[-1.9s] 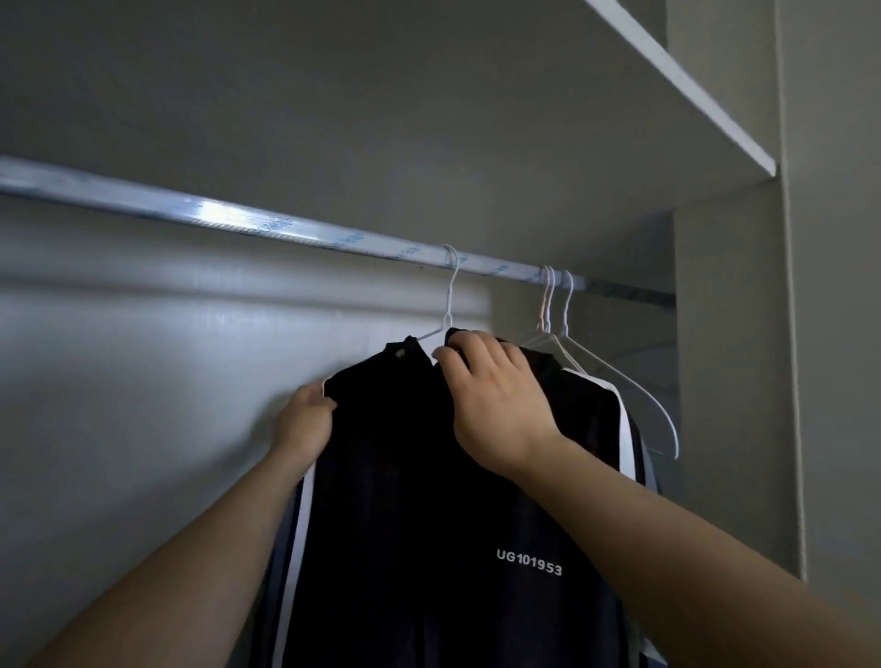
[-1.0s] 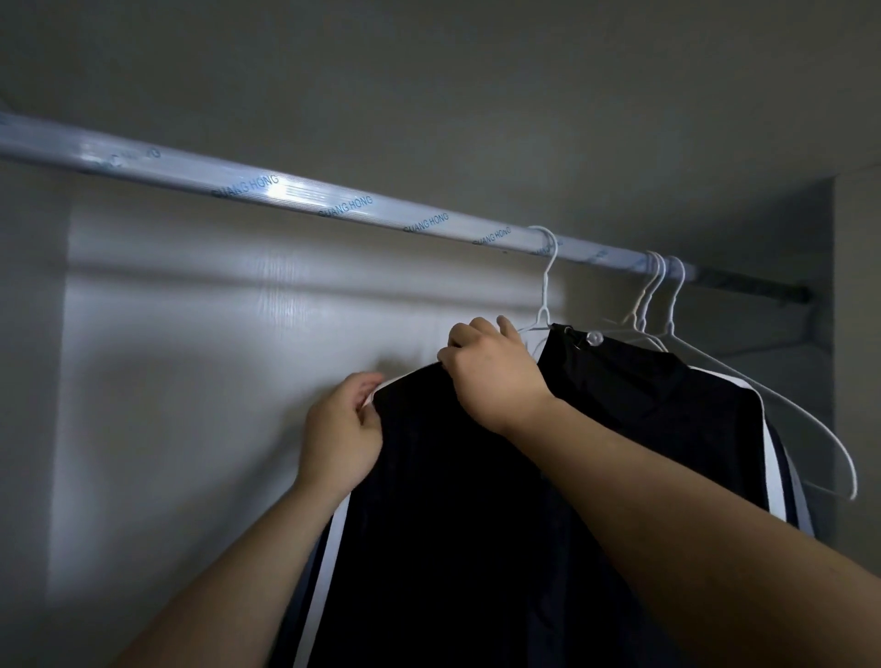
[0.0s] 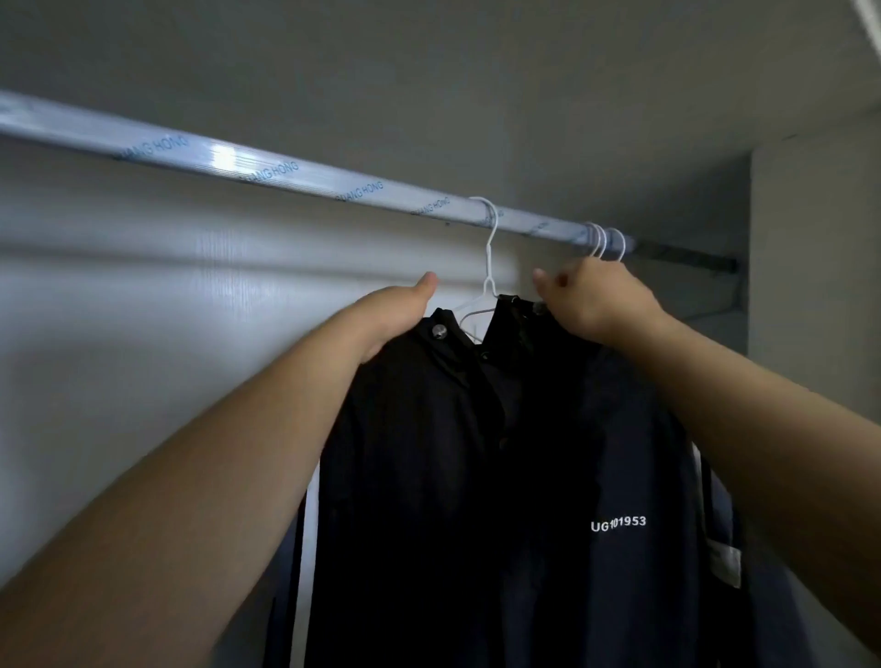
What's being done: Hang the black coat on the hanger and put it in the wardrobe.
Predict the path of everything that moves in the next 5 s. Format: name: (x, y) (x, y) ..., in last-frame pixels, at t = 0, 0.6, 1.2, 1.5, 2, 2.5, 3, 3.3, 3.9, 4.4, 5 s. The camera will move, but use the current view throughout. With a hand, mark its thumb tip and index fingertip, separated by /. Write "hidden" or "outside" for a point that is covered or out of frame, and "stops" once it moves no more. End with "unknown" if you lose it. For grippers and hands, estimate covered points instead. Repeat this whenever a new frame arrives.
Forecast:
black coat with white stripes: (502, 489) (469, 462) (462, 441) (467, 449) (455, 440) (454, 444) (459, 446) (470, 453) (479, 451) (479, 467) (479, 520)
white wire hanger: (489, 303) (474, 303) (470, 301) (468, 305) (465, 303) (464, 303) (469, 303) stops
left hand: (438, 270)/(423, 306) (416, 334)/(422, 337) (418, 334)/(432, 339) (398, 318)/(421, 312) (415, 328)/(413, 328) (337, 282)/(339, 286) (338, 285)/(358, 288) (365, 291)/(401, 289) (417, 308)/(420, 329) (395, 291)/(396, 324) (309, 371)/(322, 382)
right hand: (539, 273)/(564, 306) (532, 342)/(547, 363) (511, 370)/(514, 379) (522, 347)/(522, 354) (555, 283)/(534, 278) (574, 314)/(583, 320) (559, 292)/(551, 302) (564, 315)/(547, 311) (540, 305)/(550, 322) (558, 287)/(573, 318) (691, 412)/(679, 399)

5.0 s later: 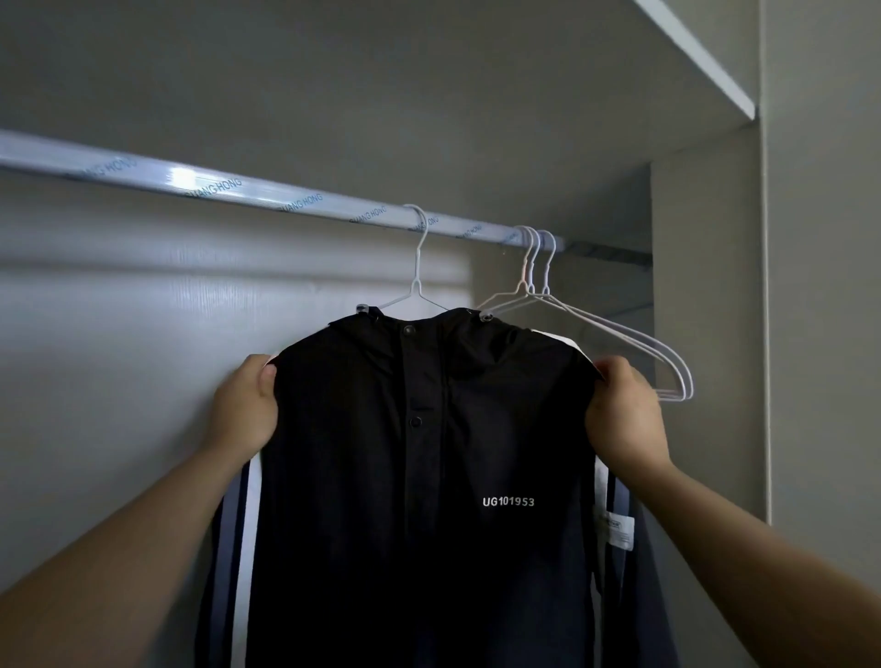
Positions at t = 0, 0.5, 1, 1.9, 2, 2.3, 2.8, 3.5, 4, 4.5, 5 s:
black coat with white stripes: (429, 496) (428, 488) (442, 482) (74, 565) (36, 592) outside (154, 464) (154, 464) (154, 464) (154, 464) hidden
white wire hanger: (416, 300) (415, 301) (414, 299) outside outside outside outside hidden hidden hidden hidden
pink wire hanger: (537, 314) (537, 314) (537, 314) (537, 314) (537, 314) (537, 314) (537, 314) (528, 340) (507, 331) (461, 309) (508, 314)
left hand: (266, 366)/(279, 376) (250, 406)/(270, 386) (401, 277)/(404, 281) outside outside outside (399, 279)/(388, 297) (565, 315)/(570, 313) (556, 313)/(561, 303) (511, 273)/(515, 264) (577, 276)/(583, 276)
right hand: (601, 387)/(591, 377) (606, 401)/(599, 392) (517, 328)/(519, 352) (72, 342)/(103, 341) outside/(23, 348) outside (479, 266)/(476, 277) (631, 354)/(621, 349) (606, 342)/(615, 325) (623, 326)/(639, 332) (659, 344)/(673, 354)

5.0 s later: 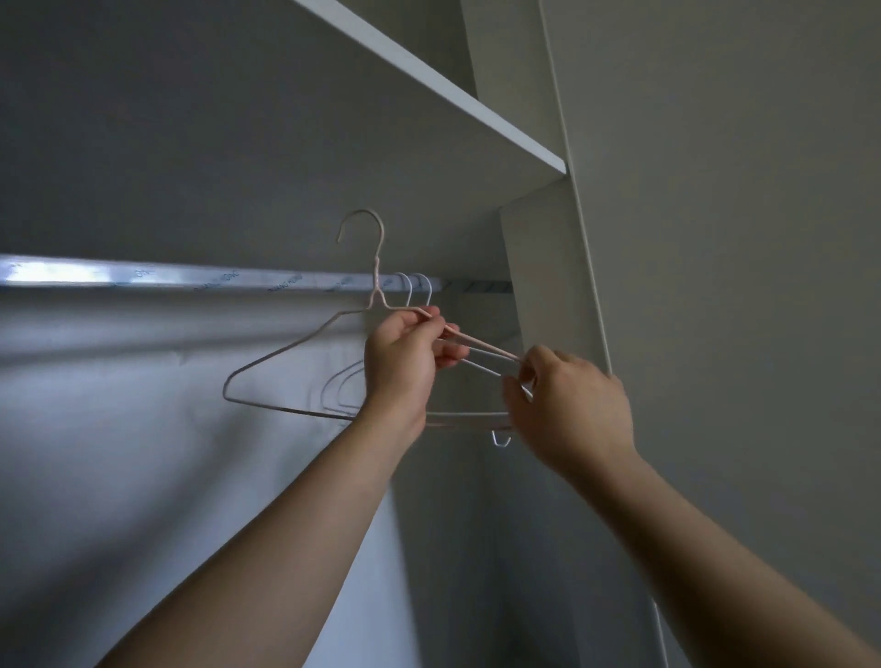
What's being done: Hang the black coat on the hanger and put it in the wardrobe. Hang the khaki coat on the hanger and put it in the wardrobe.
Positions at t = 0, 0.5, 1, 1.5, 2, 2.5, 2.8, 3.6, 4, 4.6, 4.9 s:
pink wire hanger: (374, 366) (700, 499) outside hidden hidden hidden hidden hidden hidden hidden hidden
left hand: (435, 321)/(440, 320) (777, 410)/(847, 469) unknown
right hand: (514, 376)/(528, 383) (839, 508)/outside unknown

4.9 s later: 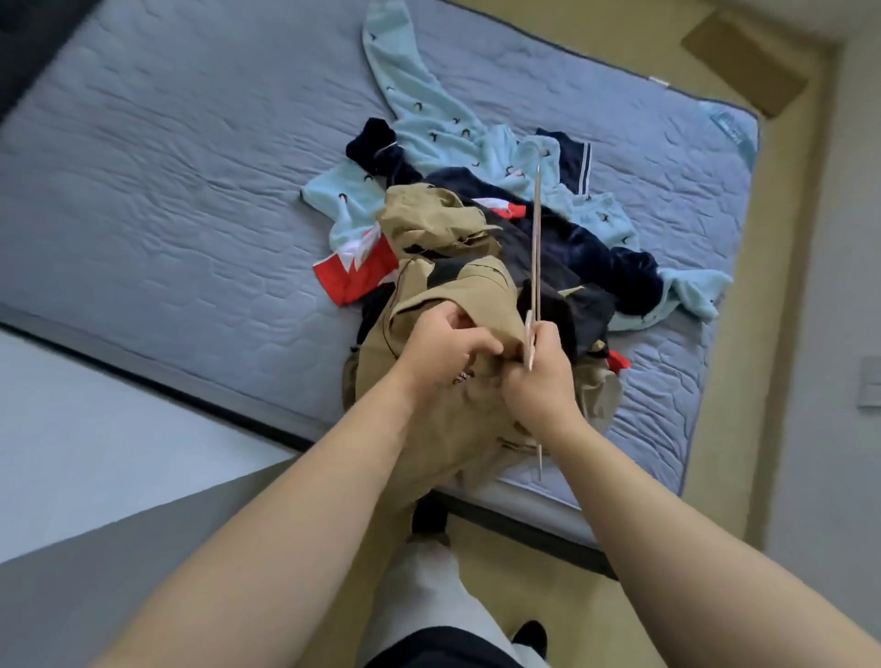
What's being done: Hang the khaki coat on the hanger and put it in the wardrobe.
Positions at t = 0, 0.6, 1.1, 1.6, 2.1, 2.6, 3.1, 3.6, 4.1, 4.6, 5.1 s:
pink wire hanger: (534, 317) (700, 437) (847, 468) (866, 485) outside outside outside (871, 546) (827, 477) outside outside
khaki coat with black sleeves: (454, 344) (548, 421) (603, 434) (607, 466) (595, 475) (621, 486) (623, 480) (623, 506) (591, 511) (624, 475) (665, 494)
left hand: (501, 346)/(498, 319) (533, 308)/(539, 287) (813, 490)/(857, 470) (689, 418)/(674, 407) (726, 474)/(759, 454) (605, 440)/(602, 450) (655, 340)/(666, 356) outside (739, 526)/(796, 486) (651, 382)/(636, 360) (773, 478)/(759, 448)
right hand: (506, 360)/(515, 343) (666, 491)/(673, 464) (783, 497)/(795, 478) (843, 534)/(869, 516) (864, 484)/outside outside outside (806, 541)/(867, 507) (803, 524)/(804, 499) outside outside

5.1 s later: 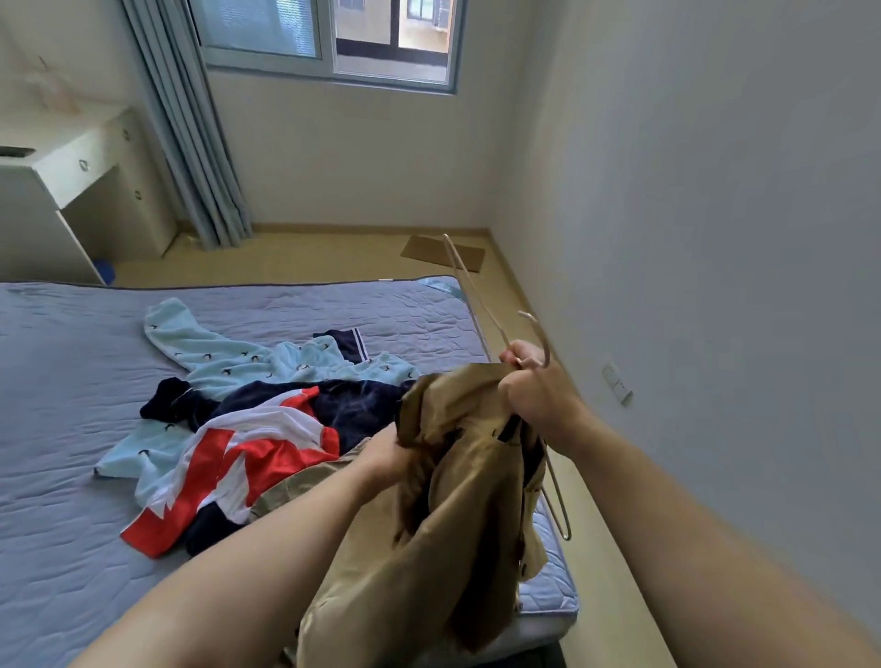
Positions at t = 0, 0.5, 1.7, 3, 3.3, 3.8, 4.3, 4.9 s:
pink wire hanger: (512, 365) (510, 390) (369, 502) (381, 443) (349, 442) (303, 420) (239, 365) (334, 359)
khaki coat with black sleeves: (434, 516) (403, 507) (347, 524) (349, 475) (343, 477) (330, 463) (303, 456) (367, 429)
left hand: (432, 451)/(430, 440) (368, 385)/(358, 394) (359, 427)/(365, 421) (421, 399)/(363, 385) (369, 379)/(326, 390) (298, 343)/(264, 366) (179, 274)/(159, 327) (329, 291)/(286, 327)
right hand: (512, 391)/(513, 371) (491, 403)/(503, 403) (395, 407)/(372, 419) (411, 443)/(433, 402) (396, 469)/(428, 401) (402, 441)/(402, 420) (458, 400)/(456, 373) (470, 318)/(486, 325)

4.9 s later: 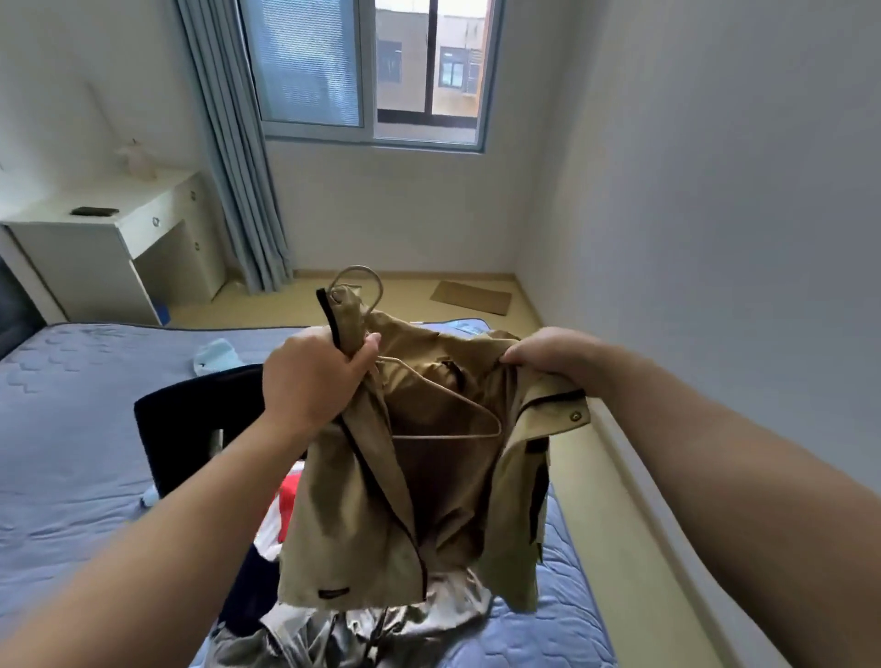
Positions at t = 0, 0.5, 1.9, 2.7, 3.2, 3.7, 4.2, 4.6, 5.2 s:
pink wire hanger: (379, 395) (578, 401) outside hidden hidden hidden hidden hidden hidden
khaki coat with black sleeves: (406, 461) (562, 486) outside hidden hidden hidden hidden hidden hidden
left hand: (377, 334)/(339, 366) (589, 380)/(542, 396) unknown
right hand: (501, 360)/(516, 366) (667, 397)/(659, 378) unknown

